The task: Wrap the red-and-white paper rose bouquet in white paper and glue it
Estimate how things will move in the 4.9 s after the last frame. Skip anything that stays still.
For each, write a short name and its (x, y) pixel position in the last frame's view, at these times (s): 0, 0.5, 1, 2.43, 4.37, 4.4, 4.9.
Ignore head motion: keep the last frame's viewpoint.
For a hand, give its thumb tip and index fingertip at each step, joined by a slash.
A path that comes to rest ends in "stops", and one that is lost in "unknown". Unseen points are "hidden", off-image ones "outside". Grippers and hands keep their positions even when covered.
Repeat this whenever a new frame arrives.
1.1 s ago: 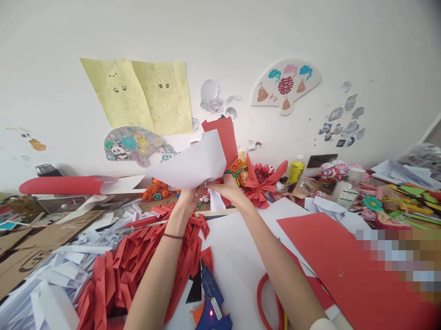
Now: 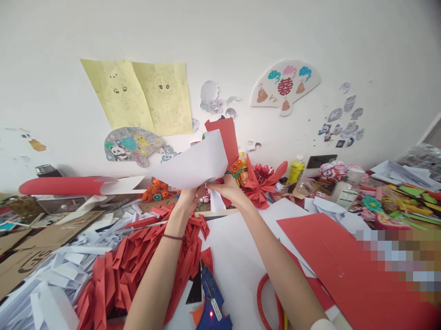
red-and-white paper rose bouquet in white wrapping: (207, 165) (207, 165) (205, 162) (222, 155) (227, 153) stops
left hand: (207, 178)/(198, 193) (208, 178)/(198, 193) (207, 178)/(196, 190) (219, 176)/(216, 169) (220, 174)/(217, 177) (220, 174)/(217, 177) (220, 173)/(213, 179)

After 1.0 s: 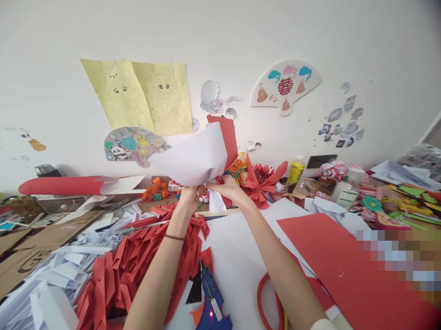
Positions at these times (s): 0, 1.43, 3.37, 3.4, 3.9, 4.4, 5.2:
red-and-white paper rose bouquet in white wrapping: (205, 161) (223, 155) (227, 153) (227, 153) (227, 152) (227, 154) (224, 154)
left hand: (207, 177)/(197, 189) (219, 175)/(217, 168) (221, 174)/(218, 176) (221, 173)/(217, 177) stops

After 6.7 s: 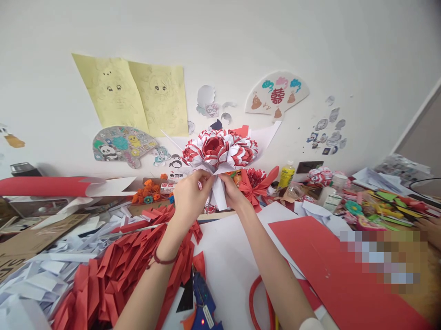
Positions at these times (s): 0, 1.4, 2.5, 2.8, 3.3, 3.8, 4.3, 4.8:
red-and-white paper rose bouquet in white wrapping: (220, 158) (216, 156) (224, 152) (224, 151) (222, 150) (224, 140) (241, 194) (238, 206)
blue hot glue gun: (204, 306) (204, 306) (204, 306) (208, 322) (199, 327) outside outside outside
left hand: (213, 176)/(210, 180) (206, 175)/(206, 177) outside/(191, 318) outside/(195, 313) outside/(190, 309) outside/(196, 319) outside outside
right hand: (216, 173)/(214, 179) (210, 182)/(207, 178) (217, 180)/(209, 175) (216, 180)/(207, 176) (215, 180)/(206, 177) (207, 171)/(200, 169) (227, 222)/(223, 215) (223, 238)/(220, 225)

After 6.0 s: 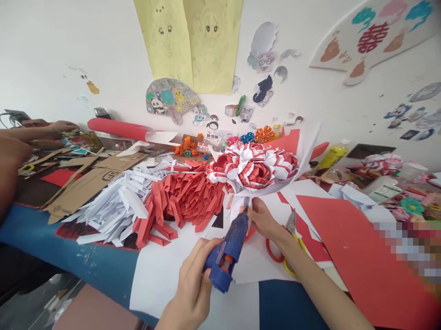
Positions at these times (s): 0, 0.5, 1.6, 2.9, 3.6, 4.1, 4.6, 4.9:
red-and-white paper rose bouquet in white wrapping: (256, 172) (249, 178) (248, 176) (253, 175) (291, 162) (294, 166) (295, 165) (297, 163)
blue hot glue gun: (229, 251) (226, 240) (238, 251) (230, 256) (244, 250) (244, 245) (243, 246) (242, 243)
left hand: (212, 269)/(223, 244) (213, 258)/(221, 239) (223, 272)/(224, 237) (212, 274)/(213, 242) (226, 251)/(235, 242) (227, 252)/(235, 234) (230, 255)/(235, 236) (227, 252)/(235, 236)
right hand: (238, 208)/(233, 201) (238, 218)/(229, 200) (244, 203)/(232, 193) (249, 200)/(239, 191) (284, 184)/(269, 187) (284, 186)/(273, 201) (282, 185)/(275, 199) (286, 184)/(275, 200)

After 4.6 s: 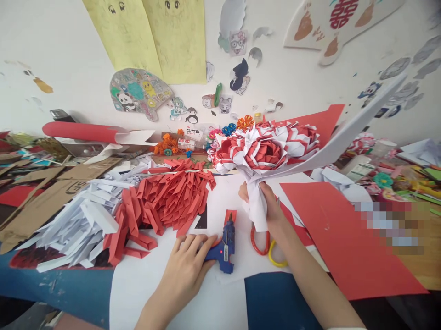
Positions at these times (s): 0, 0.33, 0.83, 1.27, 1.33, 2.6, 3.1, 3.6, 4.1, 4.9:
red-and-white paper rose bouquet in white wrapping: (270, 156) (273, 154) (271, 155) (269, 157) (269, 157) (258, 91) (264, 113) (248, 90) (238, 87) (228, 87)
blue hot glue gun: (225, 247) (224, 244) (219, 227) (222, 233) (222, 234) (219, 231) stops
left hand: (213, 258)/(218, 237) (209, 256)/(217, 237) (209, 237)/(212, 223) (214, 250)/(212, 225) (216, 249)/(213, 223) (242, 126)/(237, 124) (250, 136)/(244, 132) (236, 123)/(233, 125) (226, 119)/(227, 120) (228, 118)/(226, 126)
right hand: (259, 180)/(254, 194) (264, 177)/(255, 194) (259, 180)/(256, 195) (260, 181)/(257, 194) (260, 182)/(257, 195) (244, 120)/(239, 129) unknown

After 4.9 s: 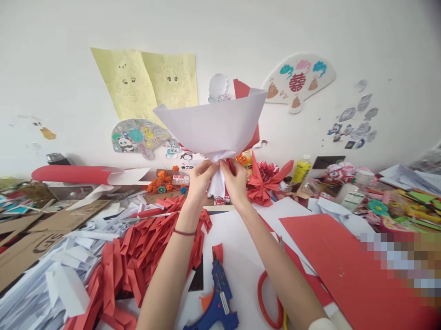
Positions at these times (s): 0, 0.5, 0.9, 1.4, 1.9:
red-and-white paper rose bouquet in white wrapping: (218, 138) (223, 136) (230, 137) (232, 139) (249, 135)
left hand: (219, 162)/(218, 168) (219, 162)/(220, 169) (219, 163)/(221, 165) (225, 166)/(226, 161) (230, 163)/(239, 162)
right hand: (222, 160)/(221, 167) (223, 161)/(223, 169) (224, 162)/(221, 165) (226, 160)/(221, 160) (241, 157)/(233, 168)

